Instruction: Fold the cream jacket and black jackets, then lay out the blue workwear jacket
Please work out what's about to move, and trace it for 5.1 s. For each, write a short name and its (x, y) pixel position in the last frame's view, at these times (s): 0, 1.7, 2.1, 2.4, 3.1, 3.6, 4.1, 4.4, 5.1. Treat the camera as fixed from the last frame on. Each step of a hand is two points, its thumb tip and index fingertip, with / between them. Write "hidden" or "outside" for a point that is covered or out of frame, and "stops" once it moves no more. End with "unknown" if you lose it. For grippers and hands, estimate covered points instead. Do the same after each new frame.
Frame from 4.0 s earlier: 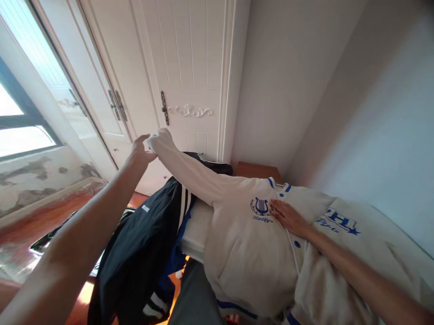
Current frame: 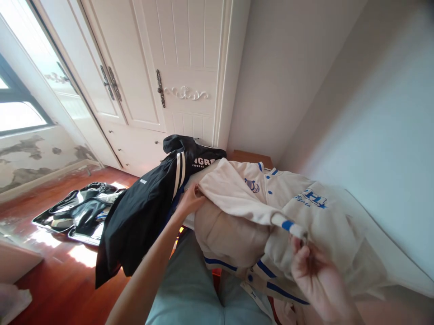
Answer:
left hand: (204, 196)/(202, 184) (210, 180)/(209, 184) (211, 179)/(208, 184) (211, 179)/(208, 184) (212, 182)/(208, 186) (211, 179)/(210, 183) stops
right hand: (297, 243)/(301, 233) (289, 309)/(283, 297) (279, 306)/(276, 303) (280, 317)/(279, 313) (250, 163)/(244, 157) (235, 161)/(231, 161) (237, 160)/(234, 160) (228, 163)/(224, 159) (236, 178)/(238, 170)

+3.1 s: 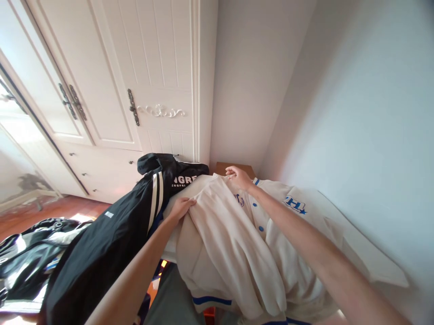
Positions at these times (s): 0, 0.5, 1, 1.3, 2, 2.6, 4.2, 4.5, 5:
cream varsity jacket with blue trim: (261, 248) (258, 232) (254, 231) (256, 232) (257, 242) (255, 243) (254, 240) (252, 236) (249, 238)
left hand: (196, 202)/(191, 208) (193, 200)/(193, 203) (190, 198)/(189, 201) (190, 199)/(190, 200) (190, 199)/(190, 201) (191, 198)/(190, 200) (221, 178)/(215, 179) (218, 174)/(214, 175) (218, 173)/(213, 173)
right hand: (232, 177)/(226, 172) (218, 176)/(214, 176) (220, 174)/(217, 175) (211, 178)/(207, 174) (221, 194)/(222, 184) (240, 200)/(240, 192) (291, 185)/(295, 189) (289, 184)/(292, 186) (286, 181)/(288, 183)

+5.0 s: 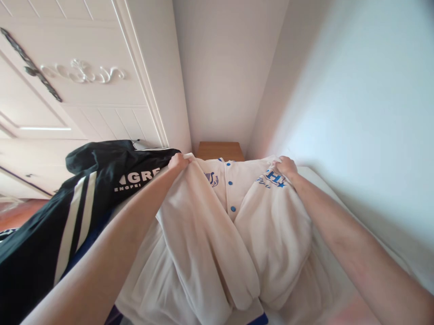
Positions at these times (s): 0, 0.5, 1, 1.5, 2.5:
cream varsity jacket with blue trim: (231, 235) (227, 244) (225, 251) (221, 254) (222, 252)
left hand: (190, 161)/(184, 161) (204, 207)/(206, 189) (214, 250)/(217, 218) (178, 222)/(176, 202) (164, 279)/(164, 241)
right hand: (274, 162)/(276, 164) (259, 227)/(250, 206) (226, 255)/(217, 224) (208, 260)/(202, 227) (248, 246)/(238, 215)

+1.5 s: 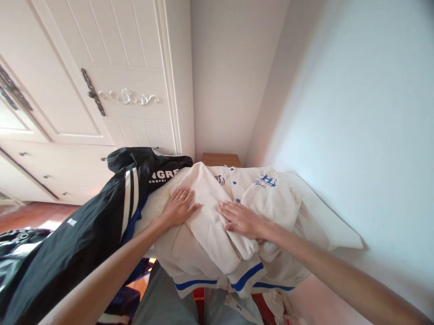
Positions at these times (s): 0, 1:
left hand: (198, 205)/(194, 193) (194, 237)/(191, 215)
right hand: (225, 224)/(218, 206) (251, 214)/(244, 195)

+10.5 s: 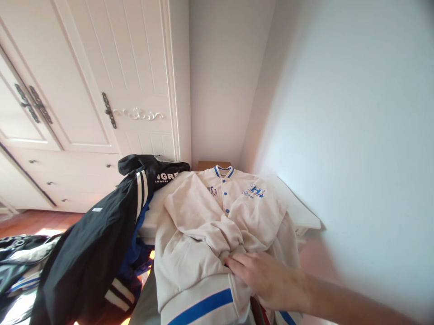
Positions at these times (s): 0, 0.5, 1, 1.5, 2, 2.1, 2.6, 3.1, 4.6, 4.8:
cream varsity jacket with blue trim: (225, 235) (225, 217) (216, 185) (225, 182) (221, 184) (220, 184) (218, 185) (220, 187) (223, 196) (223, 197)
right hand: (251, 289)/(223, 266) (254, 211)/(243, 219) (247, 179)/(239, 183) unknown

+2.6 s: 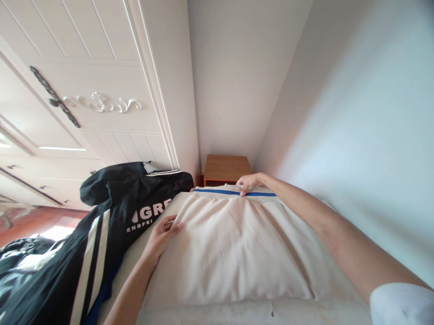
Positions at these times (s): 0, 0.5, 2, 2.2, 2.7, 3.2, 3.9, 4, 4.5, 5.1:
cream varsity jacket with blue trim: (234, 246) (239, 247) (244, 268) (244, 268) (243, 271) (239, 261) (236, 264) (236, 264) (238, 253) (241, 245)
left hand: (185, 223)/(179, 217) (176, 251)/(164, 253) (210, 223)/(205, 207) (198, 219)/(191, 205) (232, 217)/(232, 198) (228, 205)/(228, 195) (210, 202)/(207, 198) (209, 196)/(207, 194) (208, 188)/(209, 192) (211, 185)/(209, 187)
right hand: (242, 197)/(237, 192) (296, 209)/(303, 203) (265, 222)/(264, 206) (283, 220)/(281, 207) (263, 210)/(264, 195) (243, 207)/(239, 197) (266, 207)/(269, 204) (268, 202)/(271, 202) (266, 194)/(265, 197) (265, 190)/(264, 193)

